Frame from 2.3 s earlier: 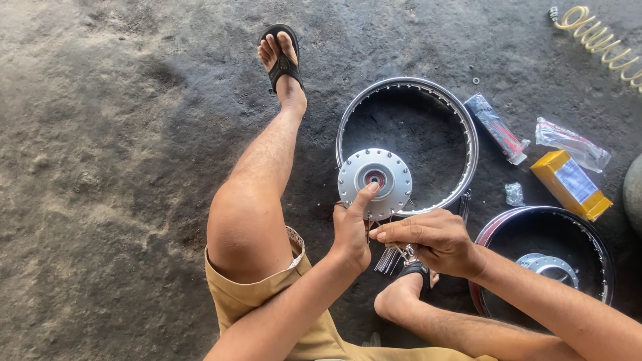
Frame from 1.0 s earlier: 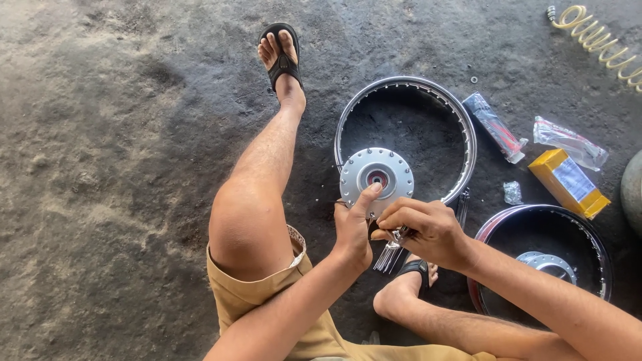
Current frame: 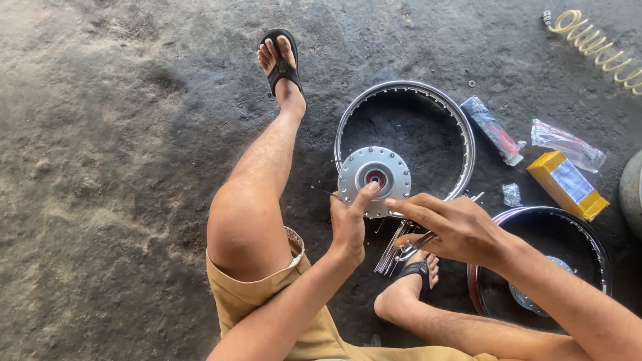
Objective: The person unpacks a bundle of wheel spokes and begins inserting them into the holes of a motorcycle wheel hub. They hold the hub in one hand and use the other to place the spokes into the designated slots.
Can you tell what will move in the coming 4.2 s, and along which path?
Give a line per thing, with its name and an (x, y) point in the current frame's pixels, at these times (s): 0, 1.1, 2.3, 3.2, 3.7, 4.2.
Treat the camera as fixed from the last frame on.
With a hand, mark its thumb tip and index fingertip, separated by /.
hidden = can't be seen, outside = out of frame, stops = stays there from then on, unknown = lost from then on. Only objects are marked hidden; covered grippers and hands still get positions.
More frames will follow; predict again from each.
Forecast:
silver wheel hub: (374, 182) (381, 187) (370, 182) (365, 178) (360, 177) (366, 181)
small bunch of metal spokes: (421, 242) (487, 206) (439, 207) (407, 218) (449, 180) (448, 193)
left hand: (378, 186)/(356, 191) (384, 183)/(371, 189) (375, 185)/(353, 191) (370, 184)/(347, 187) (365, 179)/(345, 183) (364, 176)/(350, 176)
right hand: (401, 237)/(389, 200) (477, 197)/(436, 218) (416, 200)/(410, 219) (404, 231)/(405, 174) (439, 187)/(444, 211) (447, 188)/(433, 196)

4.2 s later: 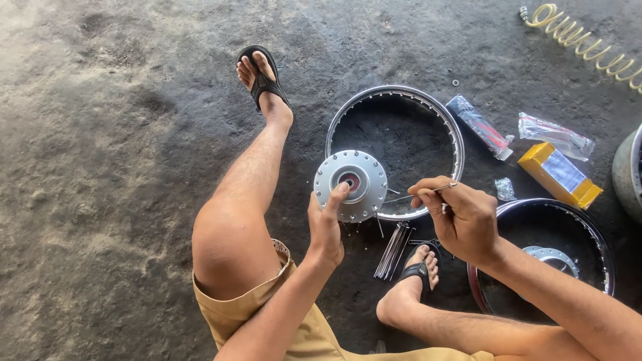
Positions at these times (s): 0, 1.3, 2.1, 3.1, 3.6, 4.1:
silver wheel hub: (350, 186) (357, 191) (354, 190) (357, 195) (356, 195) (371, 205)
small bunch of metal spokes: (426, 193) (413, 230) (409, 227) (411, 224) (409, 232) (479, 192)
left hand: (346, 181)/(336, 182) (353, 187)/(342, 189) (348, 185)/(339, 186) (351, 190)/(343, 192) (350, 190)/(342, 188) (364, 196)/(364, 196)
right hand: (426, 188)/(413, 196) (387, 224)/(390, 222) (394, 222)/(383, 215) (390, 223)/(387, 224) (391, 235)/(384, 232) (480, 187)/(433, 215)

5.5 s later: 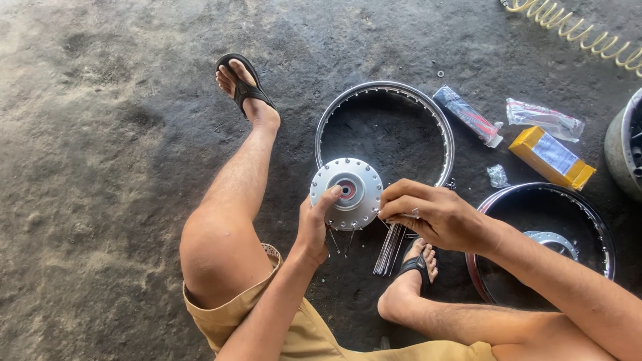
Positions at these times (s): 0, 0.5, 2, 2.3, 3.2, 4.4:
small bunch of metal spokes: (409, 214) (413, 206) (406, 203) (409, 204) (411, 205) (407, 197)
right hand: (392, 212)/(381, 215) (391, 207)/(392, 204) (391, 207)/(388, 212) (391, 205)/(387, 208) (391, 209)/(392, 207) (384, 199)/(386, 199)

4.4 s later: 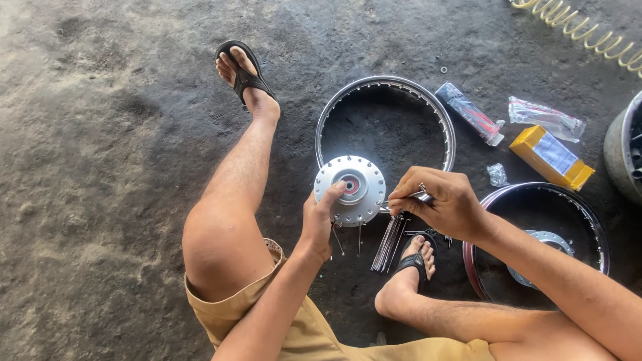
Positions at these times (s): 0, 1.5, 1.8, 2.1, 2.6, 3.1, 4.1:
silver wheel hub: (349, 191) (344, 189) (343, 189) (339, 189) (340, 192) (343, 198) (355, 207)
small bunch of metal spokes: (415, 198) (398, 196) (427, 198) hidden hidden hidden hidden
bundle of metal spokes: (389, 243) (389, 243) (389, 243) (389, 243) (389, 249) (411, 238) (591, 138)
left hand: (343, 183)/(342, 183) (340, 181)/(334, 181) (337, 181)/(333, 180) (330, 183)/(328, 180) (331, 187)/(331, 185) (334, 189)/(337, 189) (346, 197)/(349, 196)
right hand: (391, 199)/(393, 199) (395, 199)/(376, 209) (407, 194)/(393, 189) (407, 222)/(411, 227) (388, 239)/(393, 246) (413, 226)/(408, 230) (431, 162)/(431, 168)

